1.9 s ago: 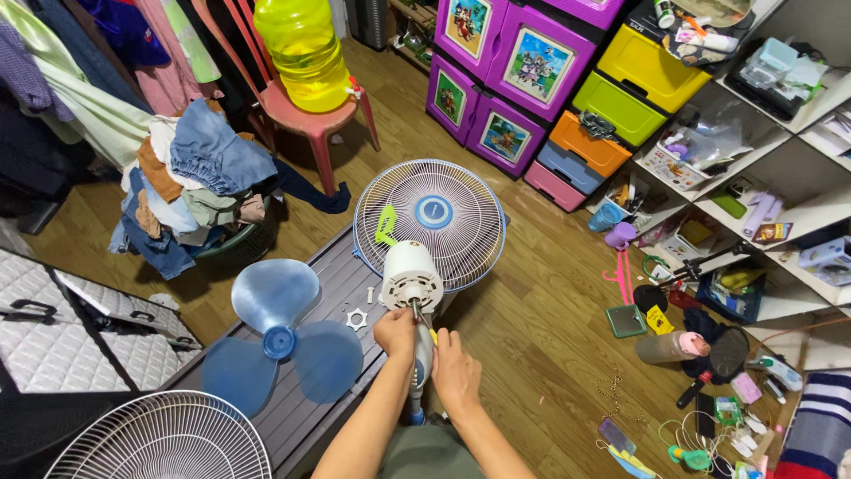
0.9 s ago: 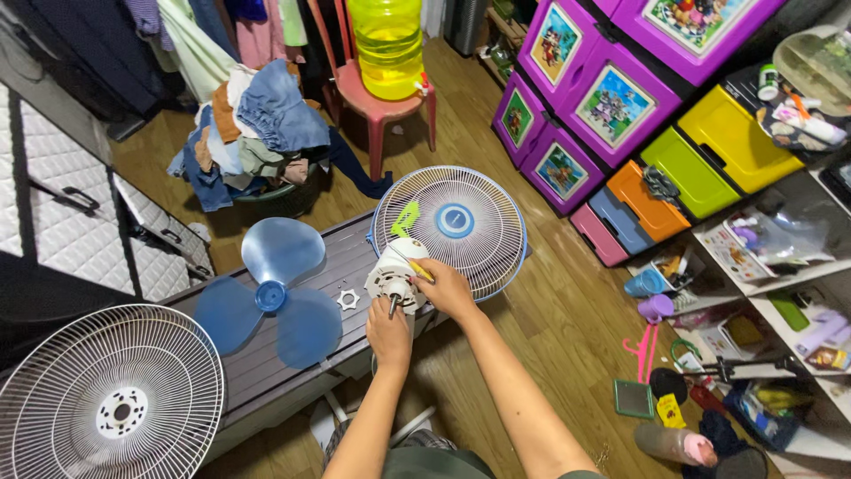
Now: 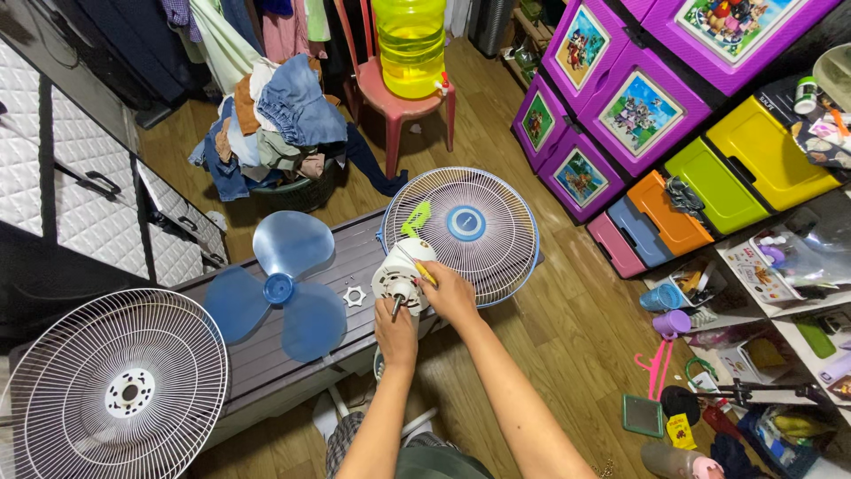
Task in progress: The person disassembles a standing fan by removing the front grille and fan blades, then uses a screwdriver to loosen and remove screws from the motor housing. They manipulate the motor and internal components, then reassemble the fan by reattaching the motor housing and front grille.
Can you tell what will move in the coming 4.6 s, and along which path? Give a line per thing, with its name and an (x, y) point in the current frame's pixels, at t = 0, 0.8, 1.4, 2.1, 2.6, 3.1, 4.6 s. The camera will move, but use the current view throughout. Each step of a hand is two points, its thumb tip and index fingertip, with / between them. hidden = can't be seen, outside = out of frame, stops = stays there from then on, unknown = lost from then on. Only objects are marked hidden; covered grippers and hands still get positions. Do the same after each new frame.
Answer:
yellow-handled screwdriver: (424, 271) (423, 272) (424, 272) (424, 273) (424, 273) (423, 274) (445, 296)
left hand: (403, 307)/(394, 303) (403, 308)/(393, 301) (403, 306)/(394, 303) (403, 307)/(394, 304) (403, 308)/(395, 304) (401, 306)/(394, 305) (363, 279)/(361, 275)
right hand: (418, 281)/(420, 264) (418, 280)/(419, 262) (419, 280)/(420, 263) (418, 280)/(419, 262) (418, 280)/(419, 265) (418, 282)/(420, 265) (434, 301)/(441, 287)

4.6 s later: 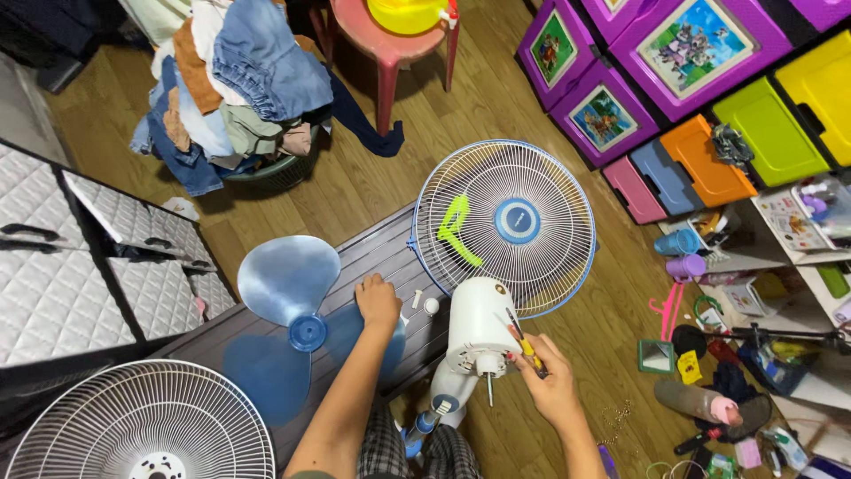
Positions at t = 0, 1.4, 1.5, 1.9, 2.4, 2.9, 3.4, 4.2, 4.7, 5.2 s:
yellow-handled screwdriver: (528, 350) (520, 340) (518, 337) (520, 338) (521, 344) (522, 345) (534, 368) (522, 375) (498, 338) (551, 402)
left hand: (392, 299)/(388, 292) (502, 364)/(480, 342) (500, 358)/(477, 341) (495, 357)/(473, 341) (501, 364)/(485, 340) (489, 350)/(502, 332) (505, 365)/(513, 343) (494, 330)/(505, 323) (498, 327)/(505, 330) (519, 381)/(524, 344)
right hand: (516, 358)/(519, 336) (496, 346)/(515, 333) (493, 343)/(515, 331) (497, 347)/(518, 329) (499, 351)/(519, 342) (502, 350)/(519, 342) (524, 372)/(532, 359) (533, 385)/(518, 364) (502, 359)/(499, 343) (542, 414)/(540, 412)

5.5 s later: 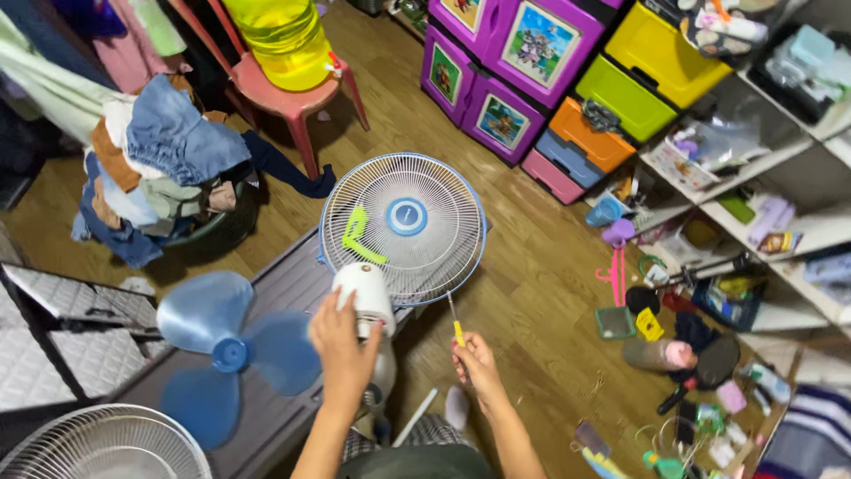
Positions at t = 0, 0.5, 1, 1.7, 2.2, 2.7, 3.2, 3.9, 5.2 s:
yellow-handled screwdriver: (459, 333) (494, 315) (510, 317) (490, 272) (502, 208) (482, 187) (488, 183) (489, 155) (455, 205)
blue-rimmed front fan grille: (404, 222) (404, 222) (404, 222) (404, 222) (404, 222) (404, 222) (413, 223) (418, 206) (385, 159)
left hand: (379, 326)/(352, 292) (403, 325)/(388, 315) (400, 307)/(361, 292) (417, 305)/(395, 292) (461, 258)/(450, 247) (493, 237)/(466, 228) (507, 232)/(475, 206) (487, 207)/(474, 181) (430, 161)/(400, 130)
right hand: (457, 347)/(456, 346) (499, 329)/(497, 324) (515, 331)/(514, 326) (488, 283)/(495, 285) (490, 209)/(484, 214) (471, 193)/(465, 188) (477, 190)/(478, 198) (481, 163)/(470, 174) (458, 213)/(460, 211)

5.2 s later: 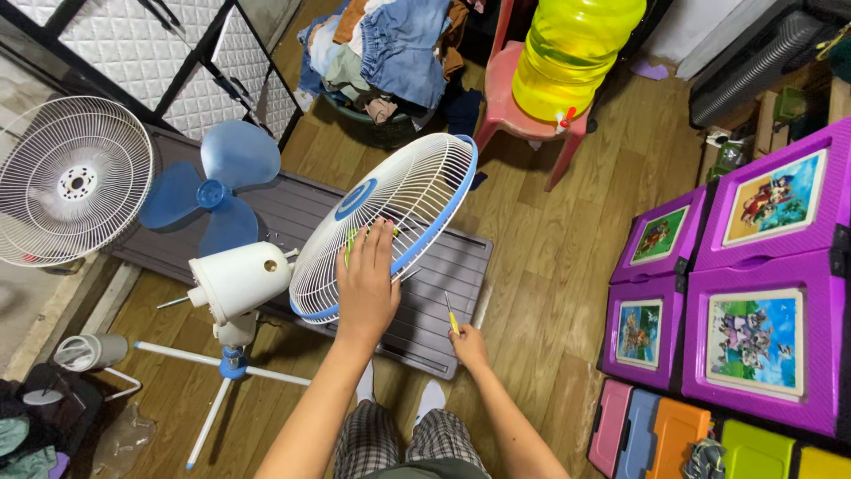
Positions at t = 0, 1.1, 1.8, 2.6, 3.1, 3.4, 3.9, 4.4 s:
yellow-handled screwdriver: (453, 322) (437, 277) (435, 305) stops
blue-rimmed front fan grille: (380, 224) (369, 189) (374, 199) (396, 280) stops
black-handled screwdriver: hidden (406, 275) (417, 293) (499, 351) (482, 366) (487, 358) (489, 362) (363, 366)
left hand: (391, 273)/(387, 222) (378, 236)/(357, 183) (384, 255)/(366, 204) (424, 369)/(438, 336) (413, 379)/(428, 346) (421, 393)/(431, 347) (376, 392)/(364, 367) (203, 382)/(195, 362)
right hand: (447, 329)/(453, 330) (423, 287)/(436, 272) (410, 302)/(416, 295) (496, 324)/(484, 331) (469, 338)/(466, 345) (474, 337)/(472, 347) (481, 340)/(484, 353) (369, 352)/(367, 354)

